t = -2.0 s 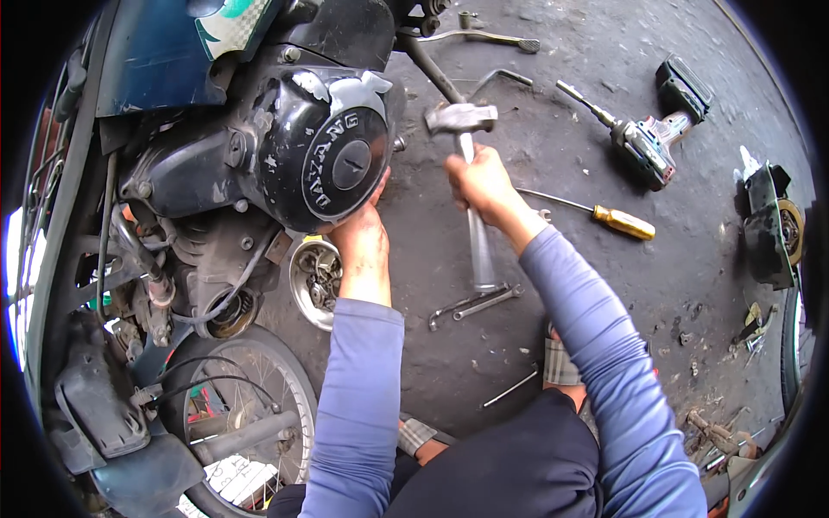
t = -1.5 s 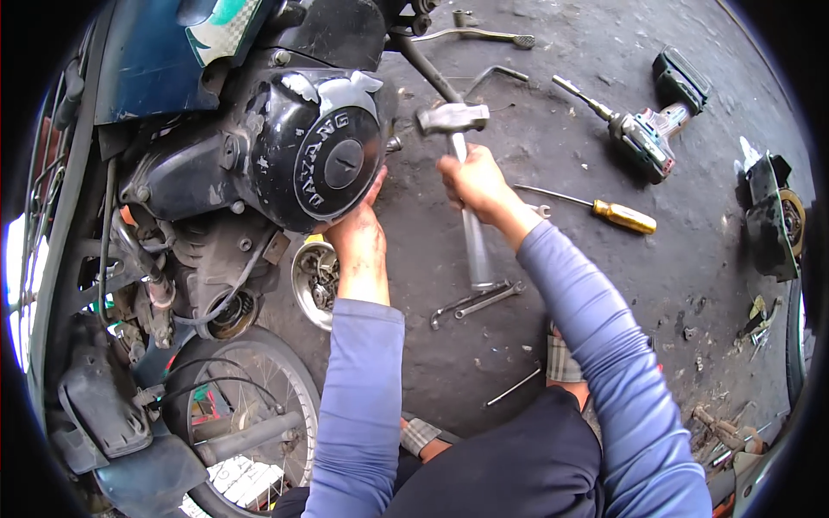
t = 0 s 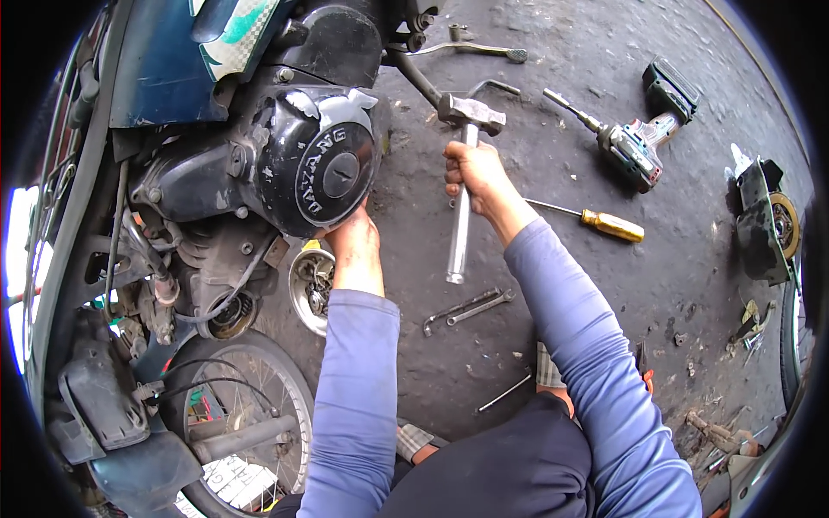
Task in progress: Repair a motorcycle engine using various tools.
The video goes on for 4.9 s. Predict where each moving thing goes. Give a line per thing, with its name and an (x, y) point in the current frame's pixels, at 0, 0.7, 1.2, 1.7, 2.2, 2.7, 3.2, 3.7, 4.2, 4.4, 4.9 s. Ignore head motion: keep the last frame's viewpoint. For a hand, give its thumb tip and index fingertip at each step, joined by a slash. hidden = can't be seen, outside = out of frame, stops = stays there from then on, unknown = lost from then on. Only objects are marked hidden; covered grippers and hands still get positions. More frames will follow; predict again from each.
steel-handled hammer: (466, 181) (439, 200) (433, 190) (433, 211) (431, 209) (419, 199) (444, 203) (550, 261) (594, 289) (595, 269) (595, 269)
yellow-handled screwdriver: (584, 216) (584, 216) (584, 216) (584, 216) (584, 216) (584, 216) (584, 216) (584, 216) (584, 216) (584, 216) (623, 171)
dark metal punch rod: hidden hidden (372, 153) (357, 154) (355, 158) (353, 154) (385, 152) (423, 263) (500, 370) stops
left hand: (330, 170)/(323, 165) (333, 171)/(321, 163) (332, 170)/(319, 162) (321, 167)/(321, 160) (322, 170)/(321, 163) (323, 170)/(322, 164) (337, 167)/(329, 156) (427, 260)/(425, 263) (435, 382)/(429, 361) (456, 400)/(450, 376) (256, 281)/(279, 275)
right hand: (446, 150)/(456, 153) (418, 169)/(425, 175) (415, 165)/(424, 168) (416, 182)/(424, 190) (417, 182)/(427, 188) (409, 177)/(418, 181) (415, 184)/(424, 190) (543, 282)/(548, 270) (564, 344)/(571, 318) (571, 274)/(577, 246) (642, 215)/(648, 199)

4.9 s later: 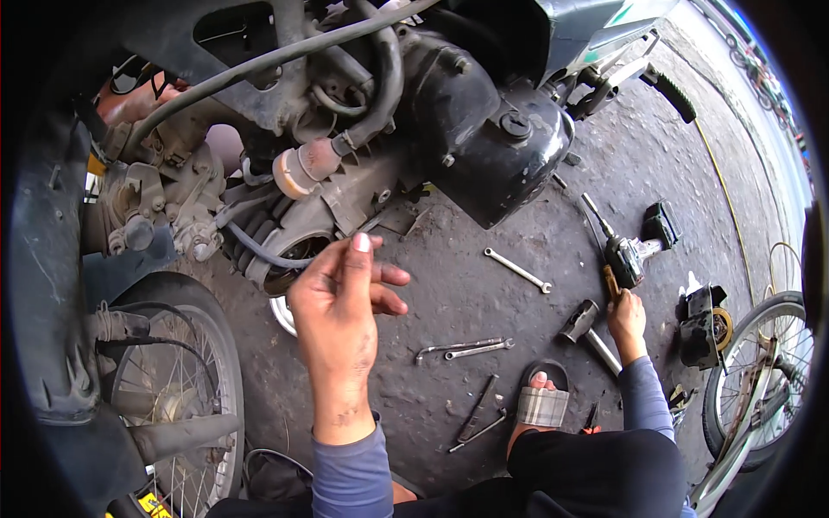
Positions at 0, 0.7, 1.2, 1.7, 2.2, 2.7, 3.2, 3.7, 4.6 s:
yellow-handled screwdriver: (607, 269) (560, 293) (531, 332) (547, 242) (506, 216) (489, 210) (440, 324) (480, 240) (475, 221)
left hand: (378, 231)/(386, 239) (364, 211)/(380, 184) (349, 215)/(369, 183) (273, 271)/(292, 258) (185, 252)/(207, 205) (190, 256)/(195, 203) (191, 240)/(206, 189) (194, 239)/(200, 191) (202, 281)/(223, 232)
right hand: (613, 304)/(620, 294) (583, 336)/(581, 323) (561, 372)/(566, 362) (587, 317)/(588, 253) (530, 248)/(537, 220) (486, 229)/(495, 263) (406, 349)/(434, 380) (453, 273)/(481, 303) (453, 251)/(471, 267)

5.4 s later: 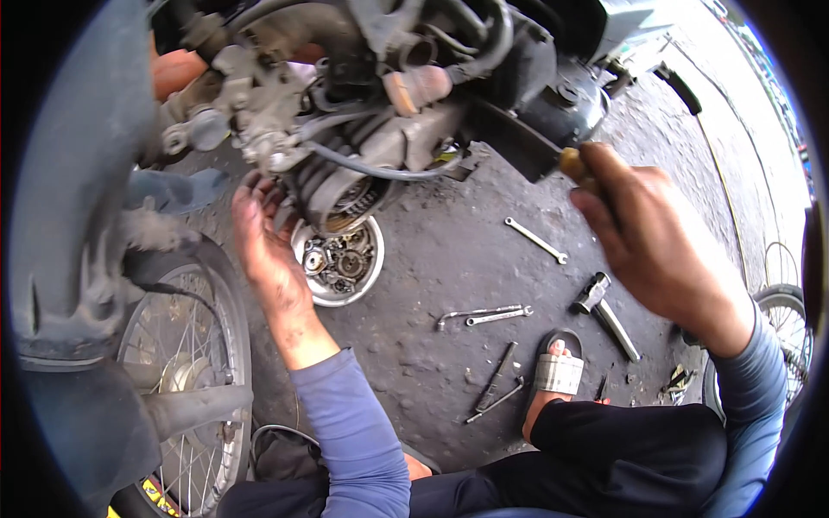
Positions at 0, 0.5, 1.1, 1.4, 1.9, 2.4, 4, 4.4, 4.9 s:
yellow-handled screwdriver: (566, 159) (556, 176) (401, 321) (341, 374) (342, 351) (421, 283) (458, 304) (485, 373) (485, 373)
left hand: (259, 198)/(259, 173) (304, 181)/(265, 156) (255, 251)/(284, 223) (260, 259)/(279, 242) (276, 262)/(298, 246) (277, 261)/(298, 250) (254, 178)/(281, 153) (269, 147)/(293, 130) (285, 152)/(280, 140)
right hand: (592, 194)/(603, 178) (571, 216)/(584, 198) (418, 352)/(418, 323) (322, 334)/(311, 325) (318, 320)/(313, 318) (439, 291)/(438, 267) (449, 304)/(454, 301) (483, 325)/(484, 297) (612, 340)/(619, 328)

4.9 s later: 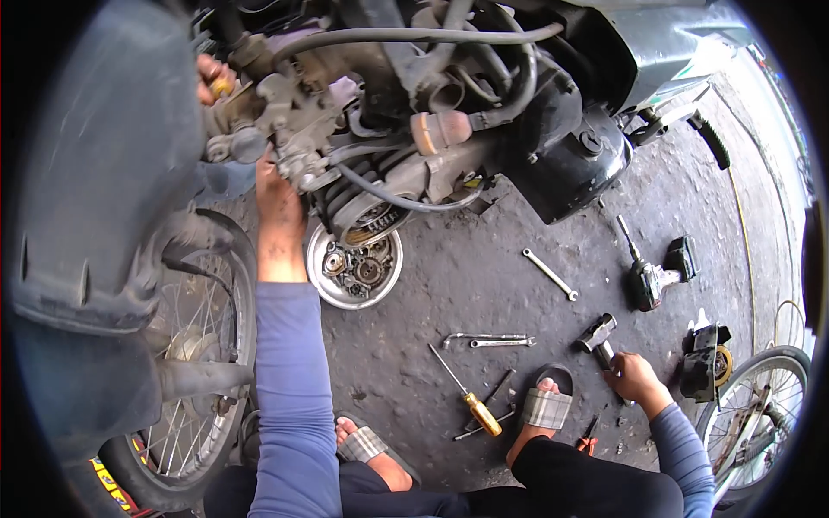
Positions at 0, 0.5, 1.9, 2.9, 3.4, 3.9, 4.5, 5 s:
steel-handled hammer: (609, 357) (608, 350) (605, 374) stops
yellow-handled screwdriver: (469, 396) (469, 396) (459, 381) hidden hidden hidden hidden hidden
left hand: (317, 157)/(314, 144) (270, 163)/(298, 142) (424, 278)/(419, 291) (370, 247)/(378, 257) (371, 246)/(385, 266) (382, 237)/(378, 229) (391, 240)/(383, 234) (401, 244)/(401, 238)
right hand: (606, 379)/(616, 368) (606, 370)/(615, 356) (466, 396)/(480, 379) (350, 272)/(356, 259) (365, 270)/(370, 269) (345, 265)/(374, 231) (363, 266)/(375, 245) (356, 280)/(369, 251)

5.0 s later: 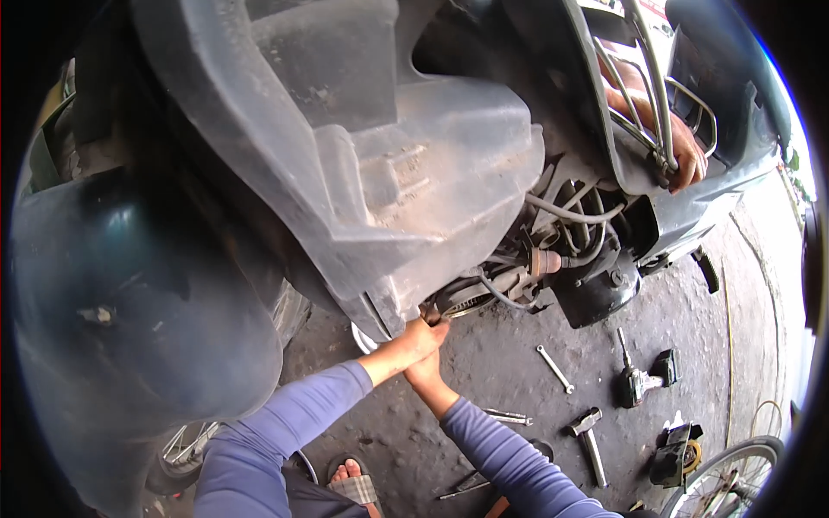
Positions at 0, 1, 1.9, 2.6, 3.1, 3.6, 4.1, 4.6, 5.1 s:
yellow-handled screwdriver: hidden (522, 383) (500, 368) (516, 362) (500, 373) (496, 359) (510, 397) (498, 371) (552, 299)
left hand: (447, 321)/(445, 316) (426, 301)/(414, 271) (429, 295)/(419, 287) (433, 306)/(421, 266) (425, 301)/(413, 264) (428, 303)/(416, 272) (471, 311)/(493, 337) (471, 289)/(488, 324) (487, 259)/(514, 293)
right hand: (395, 341)/(410, 319) (523, 407)/(517, 369) (483, 373)/(483, 333) (506, 372)/(493, 333) (498, 390)/(494, 355) (474, 364)/(476, 370) (488, 363)/(492, 380) (510, 427)/(520, 366) (589, 312)/(554, 305)

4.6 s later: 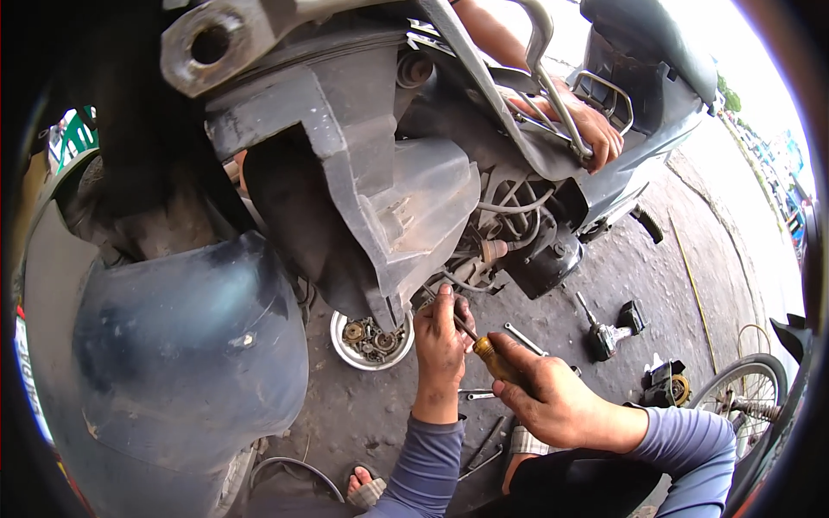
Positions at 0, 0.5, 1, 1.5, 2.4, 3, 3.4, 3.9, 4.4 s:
yellow-handled screwdriver: (481, 344) (512, 278) (517, 277) (546, 273) (540, 246) (559, 288) (548, 312) (528, 261) (560, 297)
left hand: (443, 283)/(463, 309) (452, 256)/(480, 280) (525, 307)/(506, 289) (543, 271)/(541, 252) (540, 249)/(537, 235) (551, 273)/(548, 268) (548, 291)/(539, 275) (537, 255)/(534, 237) (548, 277)/(541, 267)
right hand: (503, 385)/(498, 336) (543, 281)/(515, 282) (587, 302)/(604, 269) (709, 279)/(663, 242) (669, 210)/(602, 213) (652, 261)/(611, 269) (657, 315)/(606, 335) (689, 236)/(606, 218) (669, 286)/(615, 274)

